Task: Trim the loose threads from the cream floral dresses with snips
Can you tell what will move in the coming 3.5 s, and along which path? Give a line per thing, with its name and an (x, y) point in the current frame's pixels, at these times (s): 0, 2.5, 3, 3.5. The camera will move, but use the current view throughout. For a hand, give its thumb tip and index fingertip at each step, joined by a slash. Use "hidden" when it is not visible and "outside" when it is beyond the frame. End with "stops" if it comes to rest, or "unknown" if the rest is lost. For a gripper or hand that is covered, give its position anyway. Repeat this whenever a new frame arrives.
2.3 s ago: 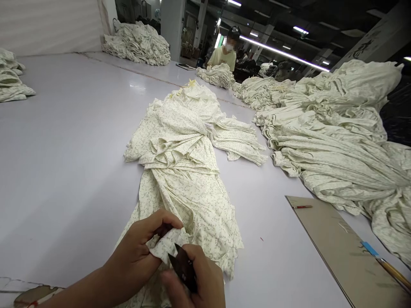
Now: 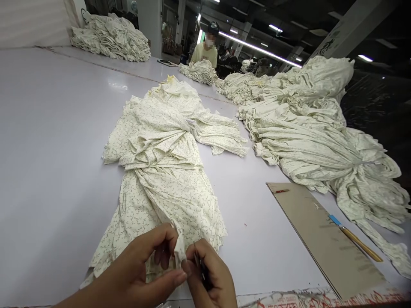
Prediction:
black thread snips: (202, 269) (197, 273) (186, 263) hidden
left hand: (179, 262)/(167, 267) (172, 226)/(153, 256) (173, 232)/(162, 258) (170, 228)/(176, 251)
right hand: (185, 257)/(187, 271) (184, 267)/(189, 269) (176, 261)/(180, 254) unknown

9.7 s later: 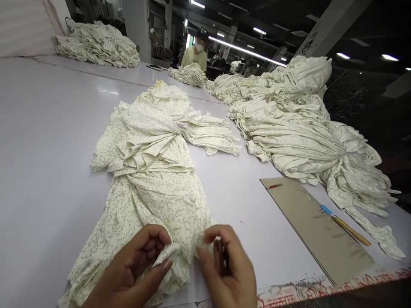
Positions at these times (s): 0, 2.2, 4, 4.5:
black thread snips: (222, 256) (192, 281) (200, 266) (180, 269)
left hand: (177, 255)/(171, 244) (163, 268)/(165, 256) (148, 281)/(140, 297) (156, 253)/(141, 252)
right hand: (198, 242)/(202, 239) (179, 271)/(179, 274) (189, 265)/(189, 274) unknown

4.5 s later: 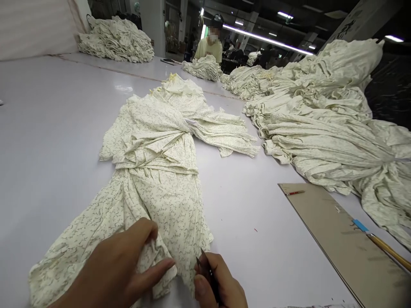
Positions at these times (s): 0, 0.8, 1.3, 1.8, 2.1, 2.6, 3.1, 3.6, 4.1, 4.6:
black thread snips: (188, 275) (161, 273) (206, 224) (185, 246) (179, 255) (168, 256) (196, 231) (166, 256) (166, 259) (193, 255)
left hand: (163, 254)/(149, 251) (129, 255)/(136, 237) (174, 235)/(169, 247) (156, 243)/(153, 247) (145, 239)/(159, 224) (139, 250)/(158, 232) (152, 223)/(151, 250) (155, 229)/(141, 256) (155, 233)/(138, 258) (148, 232)/(149, 250)

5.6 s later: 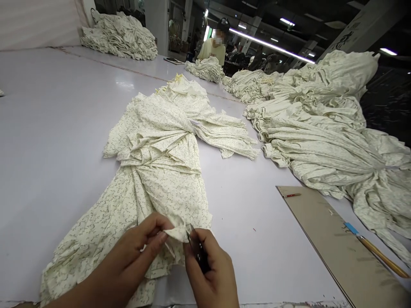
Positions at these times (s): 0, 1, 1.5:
black thread snips: (198, 249) (178, 258) (233, 251)
left hand: (172, 230)/(170, 245) (170, 231)/(157, 258) (199, 237)/(195, 241)
right hand: (186, 243)/(185, 249) (174, 258)/(175, 257) (220, 244)/(220, 251)

